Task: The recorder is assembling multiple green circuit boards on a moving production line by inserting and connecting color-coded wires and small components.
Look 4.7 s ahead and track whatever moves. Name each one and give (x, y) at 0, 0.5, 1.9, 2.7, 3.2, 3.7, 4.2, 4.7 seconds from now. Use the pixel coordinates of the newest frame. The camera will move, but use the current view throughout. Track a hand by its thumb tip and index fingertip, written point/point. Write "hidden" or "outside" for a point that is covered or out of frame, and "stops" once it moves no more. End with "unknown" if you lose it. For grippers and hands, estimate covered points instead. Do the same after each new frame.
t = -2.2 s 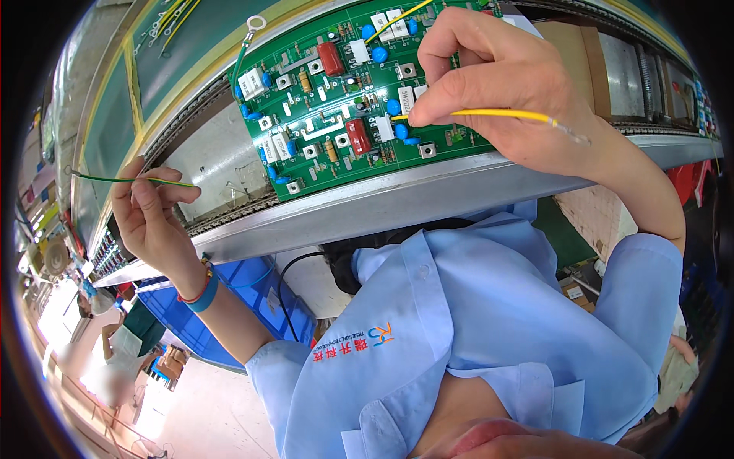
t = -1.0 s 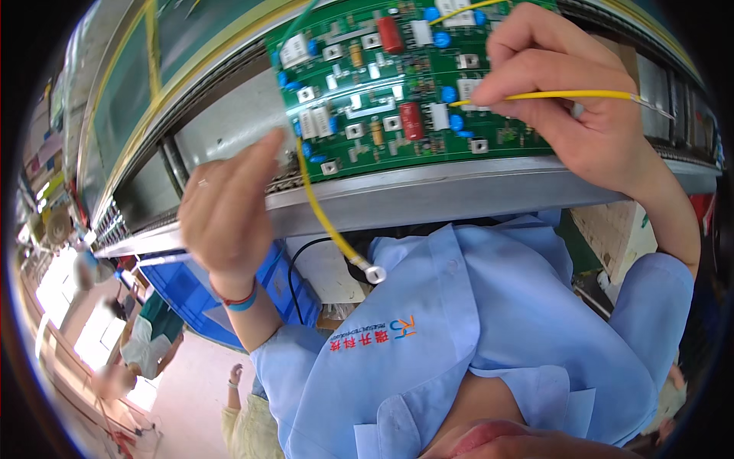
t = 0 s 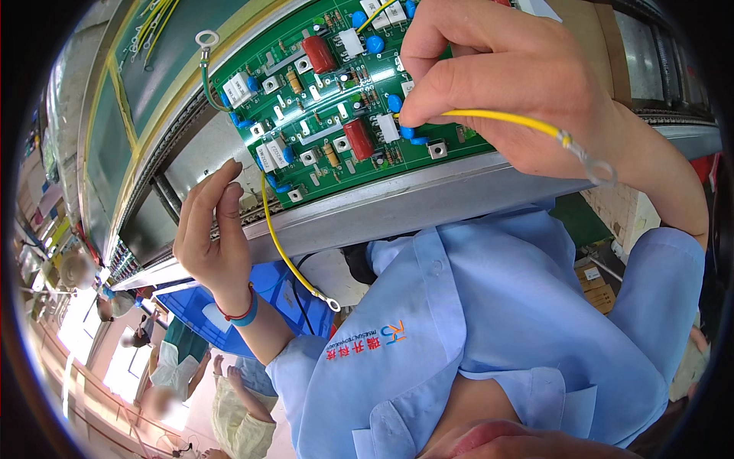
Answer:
green circuit board panel: (361, 98) (377, 97) hidden hidden hidden hidden hidden hidden
yellow-green ring-terminal wire: (505, 116) (484, 67) (484, 67) hidden hidden hidden hidden hidden
yellow-green ring-terminal wire: hidden hidden hidden hidden hidden hidden (125, 11) (90, 67)
left hand: (229, 182)/(228, 162) (244, 170)/(246, 140) (360, 110)/(374, 54) (161, 273)/(155, 261) (124, 188)/(117, 170) outside/(180, 5) (146, 36)/(145, 21) (101, 77)/(105, 71)
right hand: (444, 108)/(424, 100) (596, 65)/(572, 29) (670, 99)/(667, 84) unknown

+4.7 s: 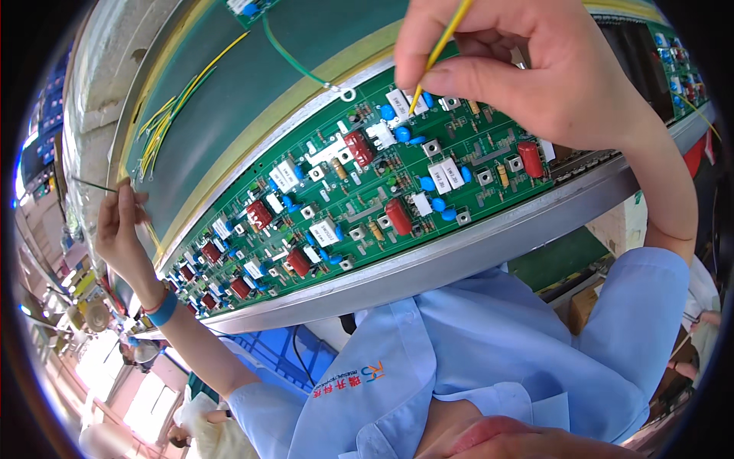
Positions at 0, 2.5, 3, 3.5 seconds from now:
yellow-green ring-terminal wire: (444, 40) (421, 52) stops
yellow-green ring-terminal wire: (120, 193) (334, 179) stops
yellow-green ring-terminal wire: hidden hidden (144, 160) (129, 206)
left hand: (128, 190)/(129, 182) (165, 135)/(161, 130) (148, 152)/(145, 144) (132, 195)/(129, 180)
right hand: (435, 83)/(428, 86) (207, 26)/(207, 7) (217, 52)/(226, 41) unknown

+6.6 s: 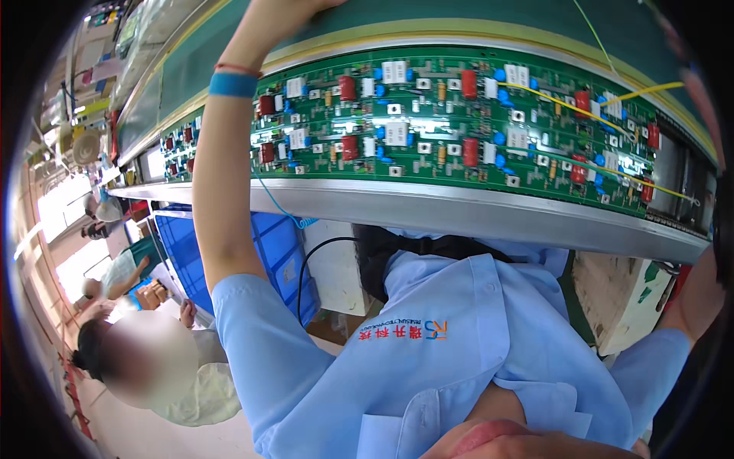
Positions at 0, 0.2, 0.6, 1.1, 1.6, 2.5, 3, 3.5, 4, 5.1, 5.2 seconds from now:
green circuit board panel: (347, 118) (347, 118) (347, 118) (347, 118) (347, 118) (347, 118) (347, 118) (347, 118) (347, 118) (377, 101) (364, 113)
yellow-green ring-terminal wire: hidden hidden (244, 24) (245, 71) (299, 56) hidden hidden hidden (322, 85) (351, 82) (351, 82)
yellow-green ring-terminal wire: hidden hidden hidden hidden outside (486, 13) (488, 23) (479, 25) (468, 22) (464, 73) (464, 73)
left hand: outside outside (219, 42)/(227, 26) (241, 88)/(239, 82) (269, 74)/(267, 64) unknown

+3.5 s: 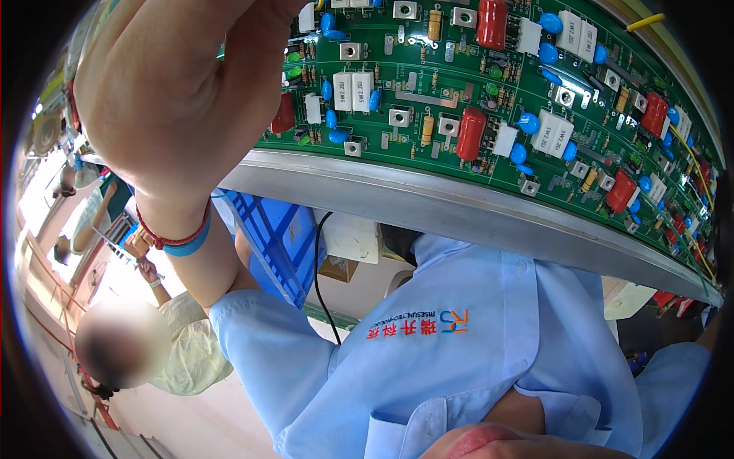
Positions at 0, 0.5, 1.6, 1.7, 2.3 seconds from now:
green circuit board panel: (686, 207) (686, 207) (686, 207) (686, 193) (679, 193)
green circuit board panel: (484, 83) (484, 83) (496, 69) (466, 76) (489, 93)
yellow-green ring-terminal wire: hidden (348, 6) (398, 5) stops
yellow-green ring-terminal wire: (646, 21) (640, 12) (611, 64) stops
right hand: (542, 25)/(518, 12) (587, 34)/(564, 16) unknown

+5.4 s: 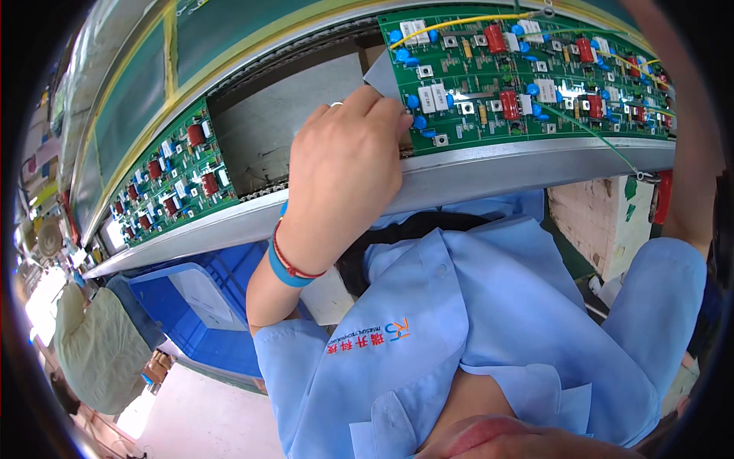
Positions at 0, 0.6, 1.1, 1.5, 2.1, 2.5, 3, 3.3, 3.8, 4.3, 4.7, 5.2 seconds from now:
green circuit board panel: (638, 92) (635, 85) (635, 85) (635, 85) (688, 113) (697, 114) hidden hidden hidden hidden hidden hidden
green circuit board panel: (505, 75) (488, 74) (488, 74) (488, 74) (559, 72) (610, 76) (665, 95) (675, 104) (695, 113) hidden hidden hidden
green circuit board panel: (167, 181) (167, 181) (167, 181) (167, 181) (167, 181) (167, 181) (167, 181) (167, 181) (167, 181) (167, 181) (180, 185) (189, 182)
green circuit board panel: (126, 218) (126, 218) (126, 218) (126, 218) (126, 218) (126, 218) (126, 218) (126, 218) (126, 218) (142, 221) (141, 214) (137, 219)
yellow-green ring-terminal wire: hidden (472, 110) (464, 95) (464, 95) (464, 95) (464, 95) (464, 95) hidden hidden hidden hidden hidden
left hand: (385, 129)/(380, 130) (376, 131)/(382, 125) (369, 118)/(374, 112) (403, 102)/(410, 92) (482, 85)/(488, 79) (521, 88)/(528, 79) (454, 128)/(472, 102) (277, 169)/(274, 141) (130, 235)/(131, 235) (121, 236)/(123, 231) (118, 249)/(132, 242) (117, 254)/(129, 247)

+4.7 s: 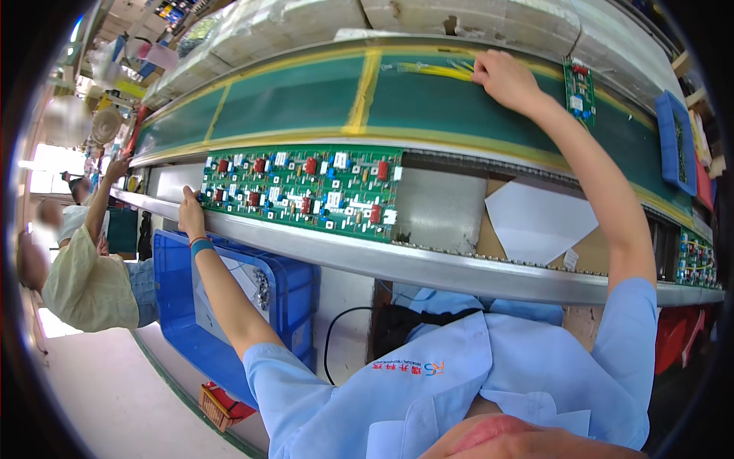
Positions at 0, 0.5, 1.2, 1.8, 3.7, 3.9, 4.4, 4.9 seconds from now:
green circuit board panel: (315, 187) (343, 192) (319, 185) stops
yellow-green ring-terminal wire: hidden (391, 40) (357, 103) (380, 157) (392, 151) stops
yellow-green ring-terminal wire: hidden hidden hidden hidden hidden (369, 166) (372, 222) (383, 228)
left hand: (185, 187)/(197, 194) (192, 190)/(201, 194) (289, 68)/(288, 58) (296, 57)/(292, 52) (249, 103)/(254, 90) (278, 71)/(271, 65) (282, 81)/(274, 77) (270, 72)/(266, 68)
right hand: (474, 75)/(482, 71) (404, 42)/(412, 37) (340, 124)/(339, 116) (358, 159)/(343, 152) (411, 74)/(410, 67) (371, 180)/(355, 157) (371, 215)/(346, 206) (380, 216)/(354, 212)

